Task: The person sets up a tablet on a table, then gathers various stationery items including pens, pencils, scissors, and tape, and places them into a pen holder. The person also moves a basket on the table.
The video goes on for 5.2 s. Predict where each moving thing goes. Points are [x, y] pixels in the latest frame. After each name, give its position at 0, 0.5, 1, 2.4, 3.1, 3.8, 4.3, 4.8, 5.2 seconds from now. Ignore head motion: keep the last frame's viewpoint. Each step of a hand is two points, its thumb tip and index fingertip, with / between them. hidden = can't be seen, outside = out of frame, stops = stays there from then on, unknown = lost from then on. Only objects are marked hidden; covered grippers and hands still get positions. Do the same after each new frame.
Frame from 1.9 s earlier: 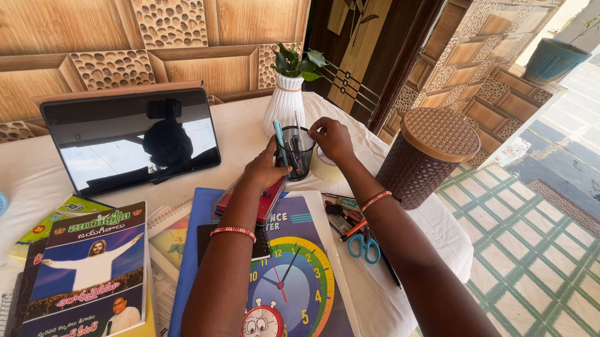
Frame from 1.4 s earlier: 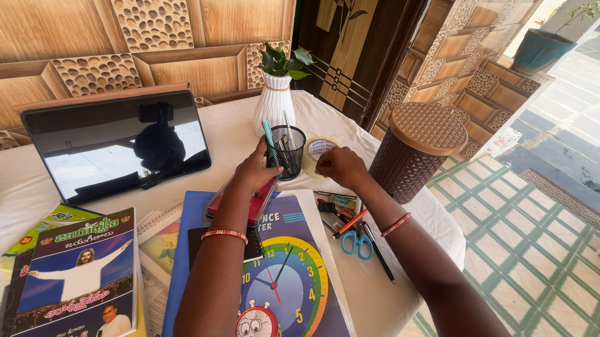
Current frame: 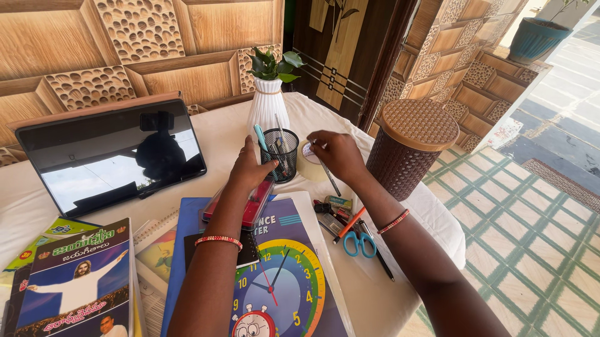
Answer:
grey pencil: [329, 176] [303, 125] [277, 114] [262, 129] [264, 124] stops
small black sharpener: [321, 208] [321, 208] [321, 208] [321, 208] [321, 208] [318, 206] [308, 184] stops
left hand: [276, 164]/[246, 136] [281, 159]/[257, 134] stops
right hand: [313, 148]/[310, 137] [314, 99]/[318, 86] [288, 85]/[291, 72] [265, 118]/[264, 104] [293, 135]/[292, 127] [322, 215]/[321, 199] [313, 192]/[320, 186] [318, 209]/[324, 202] [314, 178]/[312, 176]

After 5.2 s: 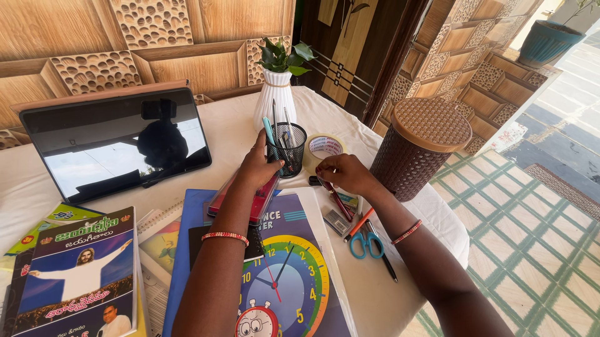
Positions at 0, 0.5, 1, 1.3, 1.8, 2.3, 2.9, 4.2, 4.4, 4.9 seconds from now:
dark red pen: [336, 198] [324, 172] [322, 147] [315, 120] [295, 116] [289, 112] [281, 118] [270, 130] stops
light blue pen: [268, 132] [268, 132] [268, 132] [268, 132] [268, 132] [274, 130] [280, 142] [278, 128] stops
left hand: [283, 163]/[265, 126] [283, 164]/[265, 126] [290, 154]/[267, 127] [288, 146]/[270, 131] [283, 144]/[268, 126] [277, 146]/[267, 126] [274, 145]/[273, 127] [276, 149]/[264, 124] [276, 150]/[264, 126] [274, 132]/[269, 108]
right hand: [322, 175]/[319, 173] [327, 164]/[324, 153] [324, 146]/[323, 135] [319, 120]/[335, 88] [298, 116]/[308, 84] [292, 112]/[301, 82] [286, 116]/[294, 87] [301, 131]/[296, 115] [312, 139]/[306, 131] [350, 186]/[350, 187]

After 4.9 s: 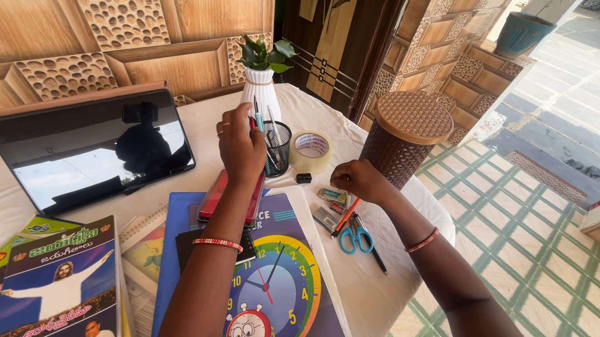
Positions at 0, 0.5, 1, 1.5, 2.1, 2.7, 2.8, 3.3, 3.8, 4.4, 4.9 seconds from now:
white pen: [349, 199] [348, 197] [345, 199] [343, 164] [324, 150] [316, 124] [312, 117] [282, 110] [266, 120] [274, 121] [274, 121]
left hand: [254, 132]/[248, 107] [335, 202]/[339, 187] [327, 206]/[334, 188] [323, 182]/[331, 167] [318, 173]/[319, 168] [283, 139]/[286, 131] [268, 137]/[269, 126] [262, 141]/[258, 134] stops
right hand: [335, 182]/[334, 183] [352, 198]/[342, 187] [351, 199]/[343, 192] [344, 161]/[343, 157] [327, 142]/[325, 127] [319, 119]/[332, 85] [317, 112]/[332, 78] [285, 108]/[293, 76] [274, 126]/[272, 96] [269, 135]/[273, 95] [289, 132]/[287, 116]

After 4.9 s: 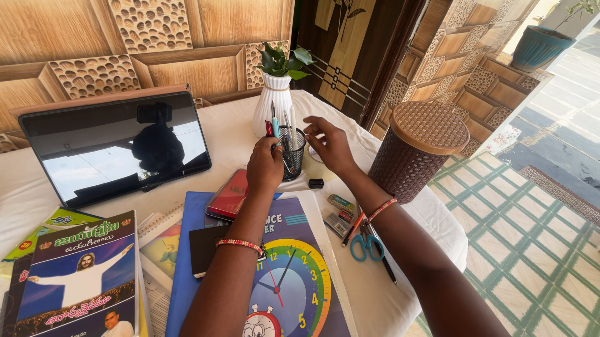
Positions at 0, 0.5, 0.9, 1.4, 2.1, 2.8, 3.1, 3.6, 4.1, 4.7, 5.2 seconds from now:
orange pencil: [354, 227] [354, 227] [356, 225] [358, 214] [342, 160] [305, 114] [298, 112] [285, 109] [278, 115] [277, 119] [282, 123]
left hand: [279, 147]/[276, 141] [279, 148]/[281, 146] [279, 147]/[280, 146] [282, 145]/[271, 131] [298, 151]/[288, 132] [274, 144]/[261, 132] [275, 145]/[263, 135] [275, 145]/[271, 138] [279, 143]/[269, 130] [277, 147]/[273, 138] [275, 147]/[270, 136]
right hand: [307, 138]/[306, 121] [342, 185]/[341, 183] [354, 200]/[365, 203] [348, 197]/[350, 188] [345, 146]/[345, 136] [316, 101]/[327, 74] [307, 96]/[314, 74] [287, 102]/[291, 83] [279, 117]/[274, 98] [283, 121]/[278, 103] [301, 128]/[291, 122]

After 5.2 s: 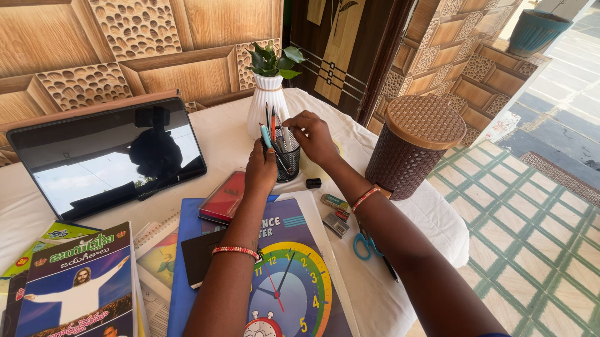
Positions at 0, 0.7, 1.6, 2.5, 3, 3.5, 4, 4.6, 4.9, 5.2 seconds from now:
blue-handled scissors: [364, 242] [364, 242] [373, 240] [374, 232] [365, 228] [359, 227] [352, 233] stops
black pen: [389, 268] [389, 268] [389, 268] [389, 268] [389, 268] [392, 252] [387, 225] [356, 163] [332, 134] [310, 116]
left hand: [270, 150]/[265, 140] [337, 165]/[338, 153] [351, 217]/[351, 205] [371, 256]/[358, 205] [361, 237]/[357, 213] [351, 219]/[352, 210] [355, 216]/[355, 192] [344, 180]/[337, 180] [324, 162]/[319, 163] [288, 140]/[292, 136]
right hand: [294, 130]/[285, 124] [345, 182]/[343, 182] [360, 234]/[373, 225] [369, 215]/[367, 208] [372, 222]/[375, 219] [364, 233]/[368, 221] [375, 214]/[368, 212] [347, 172]/[342, 169] [324, 152]/[321, 143] [301, 130]/[307, 110]

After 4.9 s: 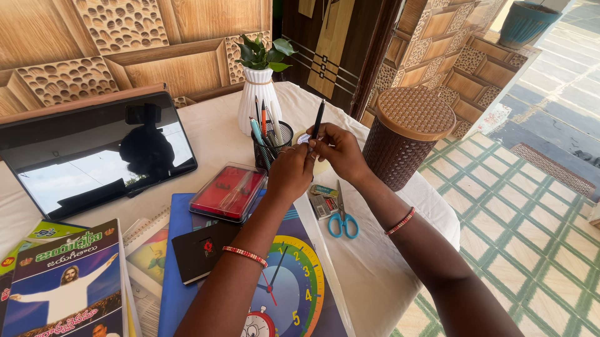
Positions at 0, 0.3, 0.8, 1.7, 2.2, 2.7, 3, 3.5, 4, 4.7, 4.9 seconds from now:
black mesh pen holder: [273, 148] [273, 148] [273, 148] [272, 156] [274, 159] [275, 156] [275, 155] [275, 152] [274, 150] [269, 143] [261, 138]
black pen: [317, 124] [295, 106] [277, 113] [262, 132] [248, 126] [239, 123] stops
light blue pen: [257, 132] [257, 132] [257, 132] [257, 132] [258, 126] [261, 132] [262, 130] [243, 128] stops
left hand: [312, 154]/[308, 156] [276, 132]/[280, 129] [256, 137]/[244, 121] [264, 146]/[254, 129] [263, 147]/[255, 127] [263, 151]/[256, 127] [263, 151]/[254, 130] [249, 137]/[234, 119] [255, 143]/[247, 132] [248, 133]/[249, 124] [238, 126]/[239, 116]
right hand: [311, 144]/[309, 135] [288, 122]/[294, 102] [275, 128]/[280, 114] [271, 141]/[271, 120] [267, 145]/[260, 129] [276, 142]/[266, 125] [279, 142]/[266, 130] [279, 134]/[289, 111] [267, 160]/[286, 116] [264, 152]/[282, 109] [257, 149]/[274, 106]

